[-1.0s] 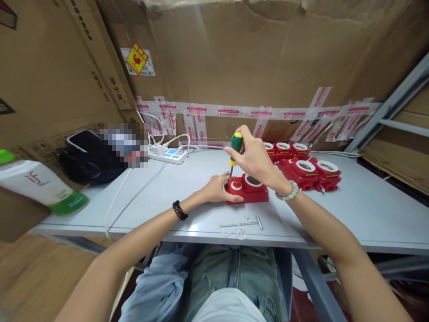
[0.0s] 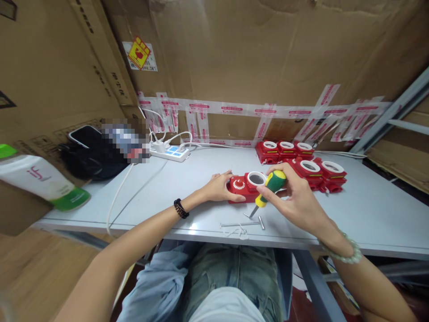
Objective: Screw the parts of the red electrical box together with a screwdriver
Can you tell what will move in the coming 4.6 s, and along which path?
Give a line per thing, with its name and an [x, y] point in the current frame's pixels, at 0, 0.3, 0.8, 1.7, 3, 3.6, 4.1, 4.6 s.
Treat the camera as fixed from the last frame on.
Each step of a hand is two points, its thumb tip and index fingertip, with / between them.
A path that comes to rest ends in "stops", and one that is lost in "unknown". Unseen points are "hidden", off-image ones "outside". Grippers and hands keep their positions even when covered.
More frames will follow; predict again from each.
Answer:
green and yellow screwdriver: [265, 194] [266, 190] [255, 165] [243, 166] stops
small metal screw: [247, 216] [251, 215] [236, 193] stops
right hand: [259, 188]/[267, 178] [259, 182]/[269, 171] [248, 157]/[261, 144] [233, 156]/[240, 146] [238, 160]/[232, 149] [236, 157]/[240, 148] [232, 158]/[237, 152] [238, 155]/[234, 145]

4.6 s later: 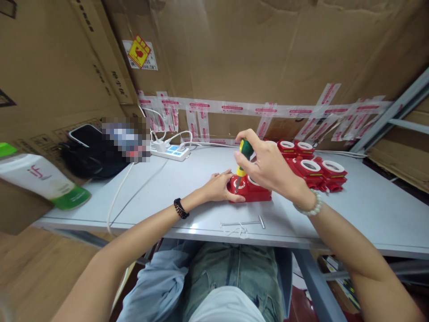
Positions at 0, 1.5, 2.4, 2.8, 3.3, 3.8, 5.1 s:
green and yellow screwdriver: [242, 165] [244, 167] [243, 168] [242, 171] [242, 169] [241, 169] [258, 229]
right hand: [239, 154]/[235, 144] [236, 156]/[244, 150] [231, 159]/[240, 151] [233, 169]/[240, 159] [233, 157]/[244, 152] [232, 167]/[240, 158] [255, 232]/[250, 234]

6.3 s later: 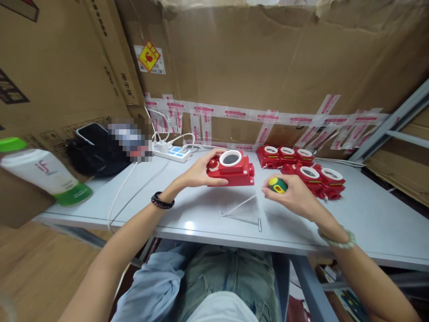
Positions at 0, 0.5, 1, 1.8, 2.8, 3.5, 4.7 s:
green and yellow screwdriver: [279, 187] [262, 183] [263, 184] [267, 192] [311, 193] [292, 182] [287, 189]
red electrical box with white ring: [230, 170] [220, 174] [221, 174] [223, 177] stops
white string: [238, 207] [233, 203] [233, 203] [235, 204] [228, 214] stops
left hand: [228, 185]/[230, 155] [215, 187]/[218, 160] [217, 189]/[220, 161] [217, 190]/[222, 162] [220, 189]/[223, 166] stops
right hand: [263, 191]/[265, 192] [244, 185]/[245, 186] [244, 184]/[246, 186] [243, 190]/[253, 192] [301, 170]/[305, 173] [301, 165]/[311, 170] [291, 185]/[295, 184]

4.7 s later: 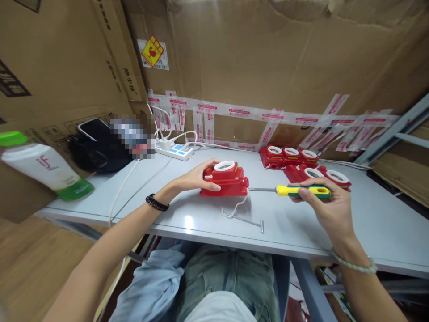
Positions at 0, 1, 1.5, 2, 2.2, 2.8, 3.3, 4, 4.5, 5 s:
green and yellow screwdriver: [292, 191] [279, 204] [275, 205] [275, 205] [290, 199] [327, 214] [344, 221] [328, 222] [278, 177] [259, 179]
red electrical box with white ring: [225, 180] [225, 190] [224, 191] [223, 191] [223, 191] [226, 192] [252, 213] [253, 214] [252, 213] [249, 211]
left hand: [220, 189]/[226, 168] [224, 201]/[229, 178] [235, 209]/[246, 201] [233, 205]/[239, 206] [231, 205]/[239, 205] [238, 206]/[247, 206] [268, 235]/[273, 233] [259, 217]/[276, 202] [248, 231]/[262, 196] [246, 229]/[256, 197]
right hand: [296, 188]/[300, 186] [286, 207]/[290, 203] [283, 205]/[283, 203] [283, 198]/[283, 206] [300, 193]/[299, 199] [342, 205]/[340, 214] [362, 215]/[361, 227] [300, 218]/[305, 204] [264, 179]/[268, 173] [254, 180]/[257, 178]

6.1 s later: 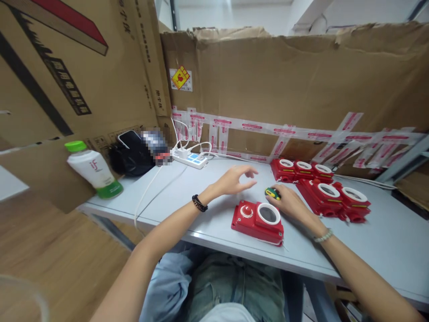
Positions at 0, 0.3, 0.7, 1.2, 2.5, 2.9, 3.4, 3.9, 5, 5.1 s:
green and yellow screwdriver: [273, 194] [276, 193] [303, 189] [305, 186] [290, 205] [290, 211] stops
red electrical box with white ring: [258, 222] [258, 222] [261, 223] [241, 195] [241, 195] [240, 195] [240, 195] [241, 195] [240, 184] [238, 181]
left hand: [257, 183]/[257, 177] [255, 190]/[255, 182] [260, 241]/[278, 209] [242, 208]/[251, 186] [242, 208]/[252, 187] [242, 208]/[251, 186] [242, 208]/[251, 186] [242, 208]/[252, 187] [241, 196]/[249, 174] [240, 193]/[247, 172]
right hand: [269, 195]/[270, 192] [271, 194]/[272, 190] [290, 175]/[292, 180] [304, 172]/[309, 179] [293, 198]/[291, 199] [288, 208]/[292, 217] [286, 205]/[299, 222] [286, 209]/[285, 213] [289, 219]/[291, 222] [289, 219]/[291, 223]

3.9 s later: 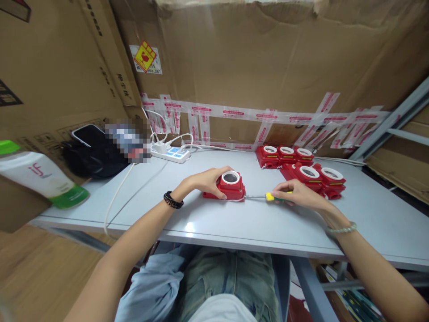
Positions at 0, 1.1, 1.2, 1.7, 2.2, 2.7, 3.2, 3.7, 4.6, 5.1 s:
green and yellow screwdriver: [274, 197] [276, 199] [276, 199] [275, 202] [277, 210] [277, 211] [286, 200] [280, 169] [256, 157] [250, 157]
red electrical box with white ring: [225, 186] [223, 175] [221, 172] [220, 180] [219, 178] [219, 178] [219, 178] [219, 178] [233, 190] [233, 191]
metal T-handle wrench: [225, 200] [225, 200] [225, 200] [227, 217] [228, 229] [240, 229] [250, 230] [239, 229] stops
white string: hidden [231, 194] [231, 194] [231, 194] [242, 215] [242, 221] [242, 227] [243, 234] stops
left hand: [226, 199]/[236, 177] [224, 187]/[232, 164] [223, 184]/[230, 162] [234, 195]/[236, 179] [239, 215]/[246, 212] [244, 221]/[251, 217] [250, 238]/[261, 228] [250, 208]/[249, 196] [237, 204]/[241, 177] [236, 204]/[240, 178]
right hand: [270, 195]/[270, 199] [273, 204]/[275, 207] [273, 205]/[275, 208] [273, 208]/[273, 210] [275, 216]/[275, 218] [278, 219]/[274, 217] [284, 206]/[280, 204] [283, 176]/[287, 169] [255, 140]/[263, 149] [241, 136]/[259, 148]

